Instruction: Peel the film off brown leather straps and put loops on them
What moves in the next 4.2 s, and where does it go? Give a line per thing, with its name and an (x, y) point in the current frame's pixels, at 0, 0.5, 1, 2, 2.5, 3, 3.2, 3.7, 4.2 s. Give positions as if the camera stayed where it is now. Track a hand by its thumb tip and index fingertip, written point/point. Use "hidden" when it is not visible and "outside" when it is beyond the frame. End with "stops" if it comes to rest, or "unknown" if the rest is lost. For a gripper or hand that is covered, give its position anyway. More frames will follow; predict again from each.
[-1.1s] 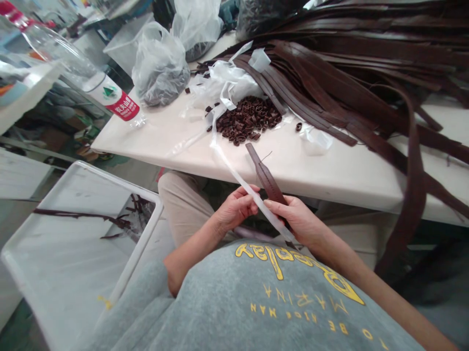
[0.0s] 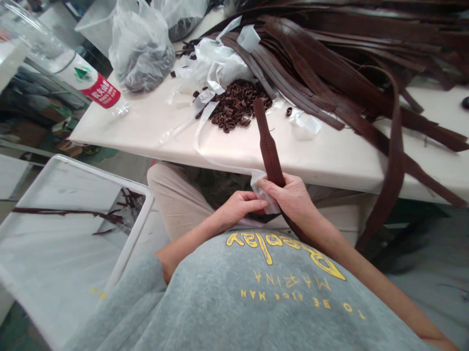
brown leather strap: (276, 177) (288, 170) (303, 202) (284, 202) (282, 200) (282, 205) (277, 204) (280, 205) (281, 209)
translucent plastic film sleeve: (236, 170) (233, 169) (194, 157) (197, 152) (227, 137) (249, 163) (251, 156) (250, 167) (262, 187)
left hand: (272, 204)/(269, 206) (273, 193)/(272, 196) (239, 139)/(244, 150) (256, 158)/(259, 164) (265, 178)/(267, 178) (263, 178)/(269, 180) (266, 182)/(271, 178) (245, 162)/(255, 159) (240, 158)/(249, 159)
right hand: (259, 182)/(261, 185) (277, 168)/(269, 169) (295, 204)/(290, 214) (280, 207)/(283, 221) unknown

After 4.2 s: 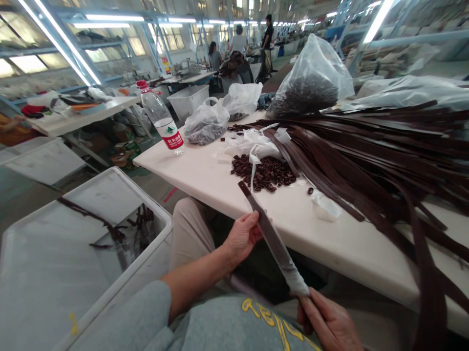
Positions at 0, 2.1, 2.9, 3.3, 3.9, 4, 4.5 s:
brown leather strap: (299, 288) (323, 286) (323, 298) (312, 295) (317, 291) (320, 291) (336, 291)
translucent plastic film sleeve: (280, 253) hidden outside hidden hidden hidden outside
translucent plastic film sleeve: hidden (275, 186) (275, 186) (275, 186) (275, 186) (275, 186) (260, 196)
left hand: (266, 219)/(272, 222) (310, 266)/(300, 264) (305, 275)/(299, 278) (295, 288)/(294, 281) (281, 198)/(284, 195) (275, 192)/(282, 188) (280, 187)/(283, 182)
right hand: (298, 294)/(295, 304) (301, 286)/(302, 274) (307, 282)/(300, 279) (302, 288)/(296, 288) (305, 281)/(298, 279) (307, 282)/(300, 278) (321, 280)/(312, 275)

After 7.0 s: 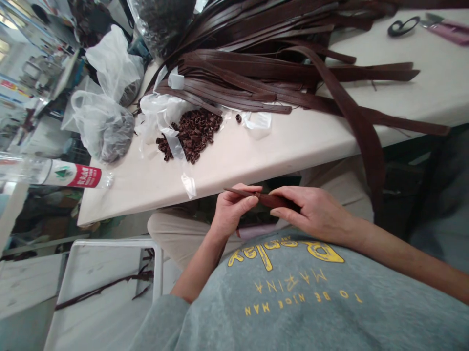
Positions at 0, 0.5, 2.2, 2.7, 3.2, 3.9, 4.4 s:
brown leather strap: (280, 203) (268, 212) hidden hidden hidden hidden hidden
brown leather strap: (366, 137) (366, 137) (366, 137) (366, 137) (366, 137) (366, 137) (376, 117)
translucent plastic film sleeve: (181, 161) (181, 161) (181, 161) (181, 161) (172, 159) (209, 171) (212, 165)
small brown leather loop: (258, 196) (278, 212) hidden hidden hidden hidden hidden
left hand: (259, 199)/(260, 190) (276, 216)/(276, 204) unknown
right hand: (272, 208)/(268, 203) (276, 216)/(277, 223) unknown

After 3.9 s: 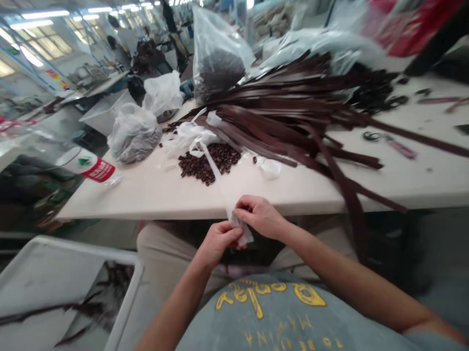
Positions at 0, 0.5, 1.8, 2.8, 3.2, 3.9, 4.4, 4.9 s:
brown leather strap: (346, 187) (359, 188) (296, 274) (291, 258) (291, 258) (280, 244) (286, 247) (284, 242)
translucent plastic film sleeve: (226, 195) (229, 191) (217, 182) (218, 180) (218, 181) (227, 197) (257, 209) (252, 212)
left hand: (245, 229)/(246, 234) (253, 221)/(252, 226) (227, 200)/(229, 207) (229, 200)/(232, 206) (230, 202)/(233, 207) (251, 213)/(254, 216) (268, 220)/(269, 215) (251, 206)/(253, 204)
right hand: (235, 211)/(237, 217) (325, 152)/(328, 149) (303, 282)/(305, 287) (288, 261)/(281, 260) (286, 261)/(280, 261) (272, 247)/(274, 253) (282, 246)/(283, 259) (278, 241)/(281, 256)

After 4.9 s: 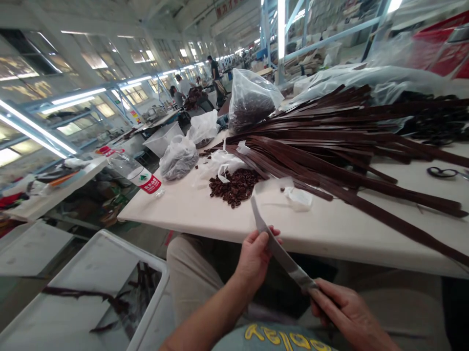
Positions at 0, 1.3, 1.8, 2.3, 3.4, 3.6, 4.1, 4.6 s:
brown leather strap: (311, 288) (290, 269) (292, 271) (291, 273) (299, 288) (310, 295) (304, 287) (336, 297)
translucent plastic film sleeve: (275, 244) (258, 235) (260, 241) (264, 246) (268, 259) (280, 267) (292, 275) (313, 282)
left hand: (273, 237)/(276, 234) (265, 237)/(270, 236) (260, 236)/(263, 233) (254, 234)/(258, 232) (229, 218)/(236, 221) (241, 225)/(248, 228) (251, 231)/(256, 233) (233, 227)/(232, 224)
right hand: (305, 285)/(310, 306) (284, 267)/(285, 280) (282, 264)/(289, 284) (282, 266)/(289, 286) (298, 289)/(312, 313) (306, 298)/(316, 317) (294, 284)/(305, 304) (334, 288)/(322, 292)

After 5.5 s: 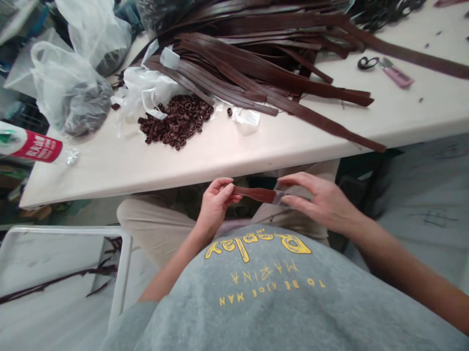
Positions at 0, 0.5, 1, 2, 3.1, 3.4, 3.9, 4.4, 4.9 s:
brown leather strap: (278, 197) (262, 199) (261, 201) (287, 185) (281, 164) (277, 174) (267, 177) (260, 183) (264, 188)
translucent plastic film sleeve: (282, 197) (322, 210) (328, 206) (340, 198) hidden hidden (339, 206) hidden hidden
small brown leather loop: (229, 112) (229, 112) (229, 112) (232, 111) (245, 156) (256, 169) (237, 166) (255, 180) (245, 177)
left hand: (235, 185)/(232, 182) (248, 189)/(243, 192) (249, 201)/(251, 193) (230, 119)/(233, 109) (247, 165)/(241, 156) (257, 179)/(253, 166) (238, 168)/(238, 163) (251, 183)/(250, 175) (244, 181)/(245, 174)
right hand: (287, 197)/(282, 186) (251, 197)/(248, 194) (253, 199)/(250, 200) (276, 178)/(272, 184) (264, 163)/(260, 170) (263, 170)/(258, 177) (254, 177)/(252, 175) (252, 184)/(257, 194) (259, 191)/(262, 198)

